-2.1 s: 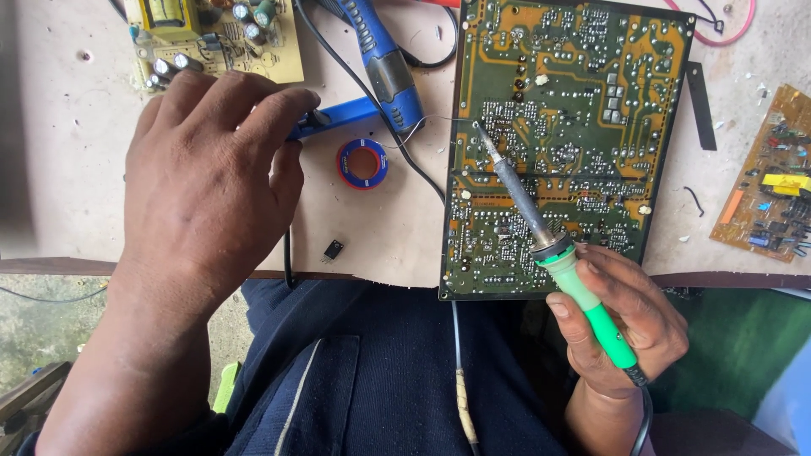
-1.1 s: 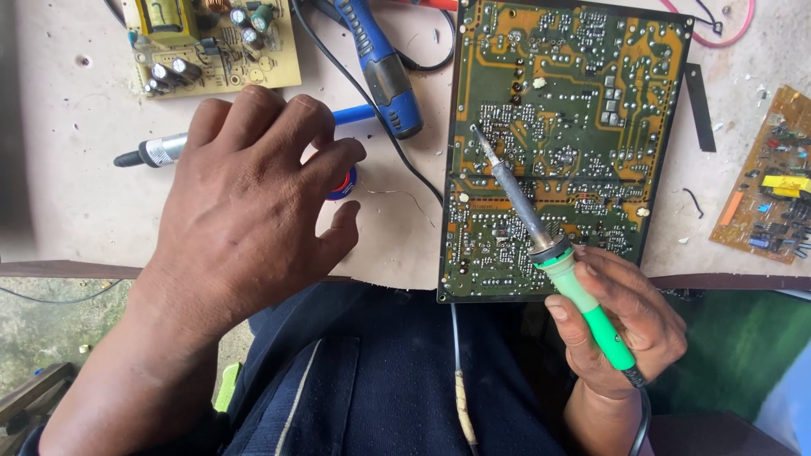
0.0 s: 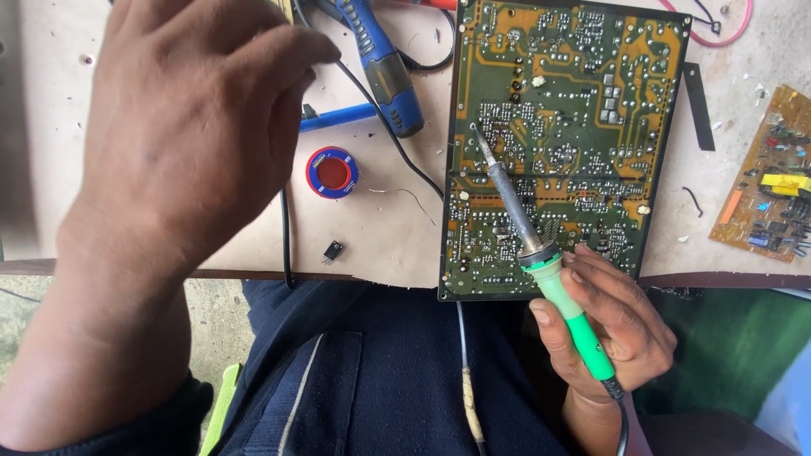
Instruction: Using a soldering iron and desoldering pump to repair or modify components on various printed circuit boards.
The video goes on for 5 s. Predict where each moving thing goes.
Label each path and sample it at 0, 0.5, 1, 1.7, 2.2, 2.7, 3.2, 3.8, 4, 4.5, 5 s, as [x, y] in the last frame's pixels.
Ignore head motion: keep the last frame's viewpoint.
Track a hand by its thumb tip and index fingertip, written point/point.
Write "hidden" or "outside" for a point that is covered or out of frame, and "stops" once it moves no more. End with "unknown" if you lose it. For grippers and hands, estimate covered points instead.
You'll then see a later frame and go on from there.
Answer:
green-handled soldering iron: [541, 261] [543, 260] [544, 259] [541, 259] [543, 259] [544, 259] [542, 260] [549, 255] [586, 259] [582, 248] [563, 248]
blue and silver desoldering pump: [317, 120] [317, 120] [222, 112] [304, 87] [429, 67] [450, 62] [454, 63] [447, 48] [371, 30] [240, 56] [225, 51]
left hand: [290, 63]/[323, 63] [291, 148]/[264, 110] [246, 130]/[222, 103] [333, 24]/[342, 29] outside/[429, 25] [464, 9]/[463, 21] [476, 16]/[474, 25] [480, 39]/[487, 36] outside/[379, 15] outside/[190, 45] [213, 23]/[233, 46]
right hand: [540, 302]/[568, 275] [542, 299]/[569, 274] [543, 300]/[572, 273] [542, 300]/[570, 275] [544, 299]/[571, 274] [542, 300]/[570, 276] [541, 301]/[569, 276] [551, 299]/[578, 277] [591, 305]/[621, 279] [595, 296]/[625, 272] [573, 290]/[599, 264]

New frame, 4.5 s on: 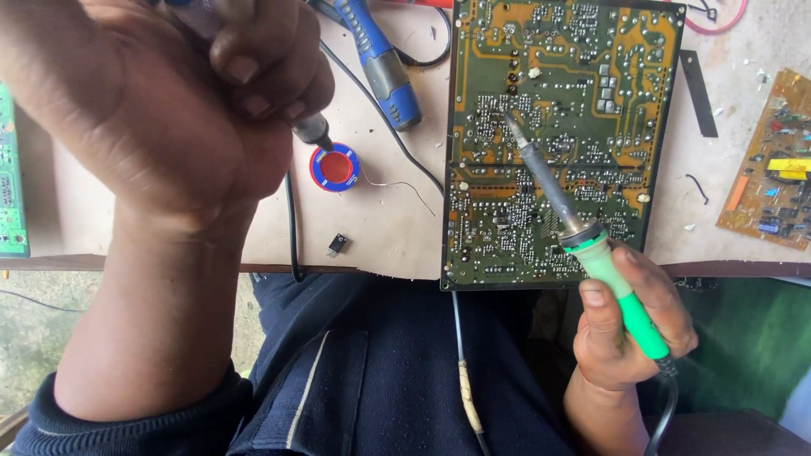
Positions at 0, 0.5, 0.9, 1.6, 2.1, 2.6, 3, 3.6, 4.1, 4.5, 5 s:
green-handled soldering iron: [584, 239] [565, 239] [552, 241] [599, 242] [594, 240] [592, 242] [688, 15] [725, 16] [618, 255] [580, 250] [573, 249]
blue and silver desoldering pump: [234, 51] [227, 53] [343, 93] [248, 105] [216, 126] [241, 113] stops
blue and red spool of solder wire: [335, 167] [335, 167] [335, 167] [335, 167] [335, 167] [337, 166] [336, 174] [334, 185] [382, 179] [395, 155] [395, 154]
left hand: outside/[193, 46] [216, 28]/[236, 49] [389, 105]/[365, 96] [260, 133]/[275, 73] [266, 138]/[263, 81] [362, 175]/[375, 169] [311, 132]/[343, 106] [406, 152]/[408, 128] [437, 152]/[438, 143] [445, 131]/[438, 129] [442, 130]/[436, 129]
right hand: [598, 286]/[628, 261] [575, 280]/[600, 253] [565, 282]/[588, 256] [623, 294]/[643, 265] [613, 292]/[640, 264] [614, 292]/[642, 261] [666, 68]/[703, 22] [742, 93]/[749, 52] [640, 303]/[668, 263] [599, 290]/[621, 259] [596, 288]/[614, 257]

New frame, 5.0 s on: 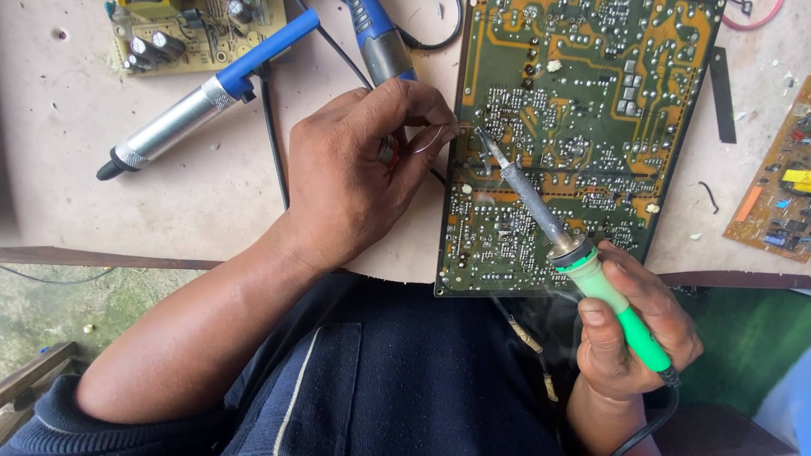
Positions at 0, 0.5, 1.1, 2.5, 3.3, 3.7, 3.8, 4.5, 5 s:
green-handled soldering iron: [574, 257] [572, 258] [565, 261] [555, 266] [540, 274] [536, 276] stops
blue and red spool of solder wire: [392, 148] [397, 154] [409, 158] hidden [346, 155] [336, 153] stops
left hand: [445, 127]/[439, 127] [444, 127]/[442, 128] [434, 131]/[451, 132] [371, 198]/[383, 160] [354, 145]/[350, 143] [469, 316]/[441, 219] [466, 325]/[445, 223] [464, 311]/[441, 239] [464, 311]/[441, 239]
right hand: [594, 301]/[616, 268] [589, 302]/[611, 270] [575, 303]/[602, 278] [557, 312]/[586, 283] [532, 318]/[565, 297] [527, 321]/[561, 301] [526, 322]/[559, 303] stops

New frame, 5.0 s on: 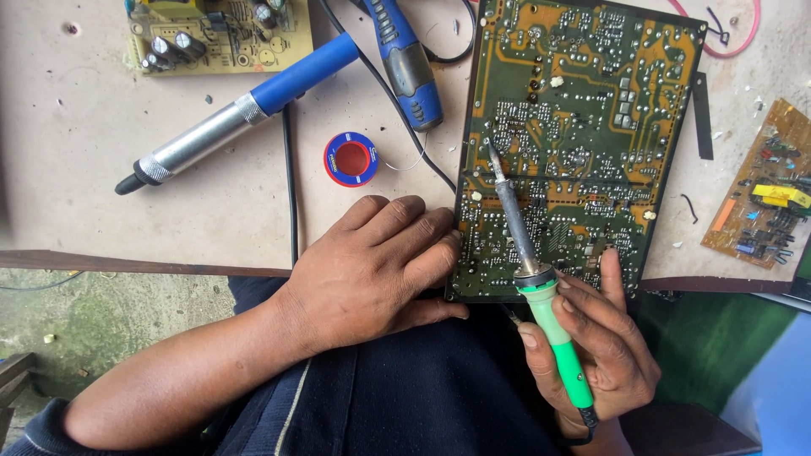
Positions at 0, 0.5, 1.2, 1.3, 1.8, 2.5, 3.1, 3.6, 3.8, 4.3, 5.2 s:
green-handled soldering iron: [536, 281] [537, 281] [538, 282] [538, 281] [539, 281] [558, 278] [560, 277] [553, 277] [550, 278] [540, 280] [534, 282]
right hand: [525, 324]/[559, 309] [527, 324]/[559, 309] [530, 325]/[561, 309] [528, 324]/[559, 310] [529, 325]/[558, 310] [554, 323]/[582, 309] [560, 325]/[588, 307] [554, 325]/[582, 304] [549, 325]/[579, 304] [531, 326]/[563, 309] [522, 326]/[552, 313]

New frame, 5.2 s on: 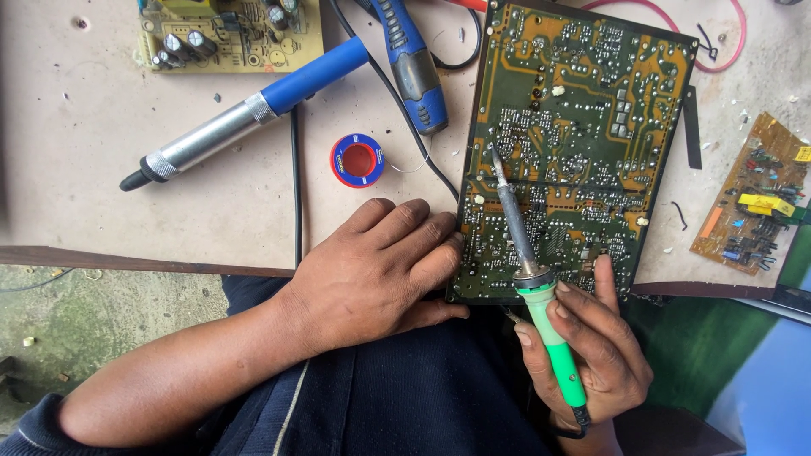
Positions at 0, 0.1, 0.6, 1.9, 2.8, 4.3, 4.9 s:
green-handled soldering iron: [533, 284] [533, 284] [533, 281] [534, 282] [531, 284] [603, 279] [582, 278]
blue and silver desoldering pump: [248, 111] [248, 111] [248, 111] [393, 36] [499, 43] [228, 14] [131, 25]
left hand: [472, 315]/[450, 248] [472, 315]/[450, 248] [475, 335]/[457, 238] [458, 18]/outside [539, 40]/[536, 34] outside/[244, 46] outside/[115, 38]
right hand: [522, 327]/[552, 314] [522, 327]/[551, 314] [522, 325]/[551, 313] [521, 325]/[551, 309] [520, 327]/[550, 312] [607, 330]/[633, 314] [585, 327]/[609, 310]

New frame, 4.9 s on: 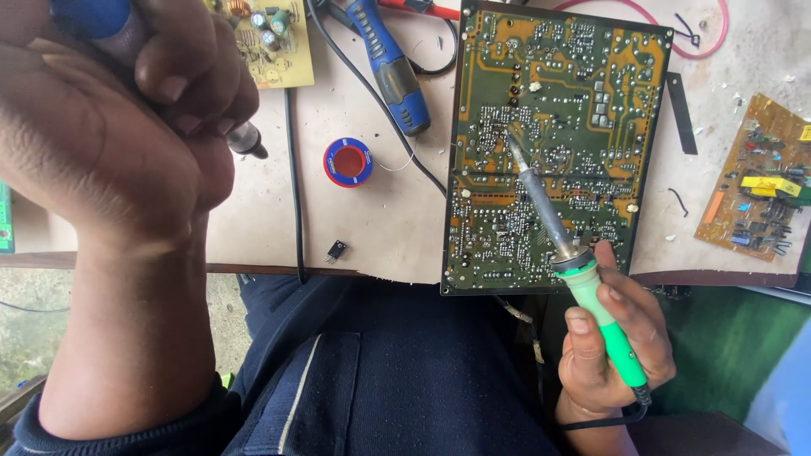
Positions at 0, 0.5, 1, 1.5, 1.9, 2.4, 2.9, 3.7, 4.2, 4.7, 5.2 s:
green-handled soldering iron: [575, 266] [568, 266] [553, 258] [546, 255] [536, 258] [528, 261] stops
blue and silver desoldering pump: [146, 57] [292, 48] [339, 39] [332, 33] [344, 37] [425, 119] [365, 94] [197, 130] stops
left hand: [50, 11]/[135, 69] outside [383, 9]/[377, 15] outside/[328, 3] outside [453, 136]/[422, 129] [390, 134]/[365, 102] [406, 174]/[387, 157] [431, 133]/[427, 130] [454, 118]/[444, 117] [457, 120]/[447, 112]
right hand: [581, 314]/[604, 296] [572, 314]/[594, 296] [557, 304]/[579, 284] [551, 302]/[575, 280] [539, 303]/[562, 281] [522, 306]/[548, 292] [520, 306]/[544, 290] stops

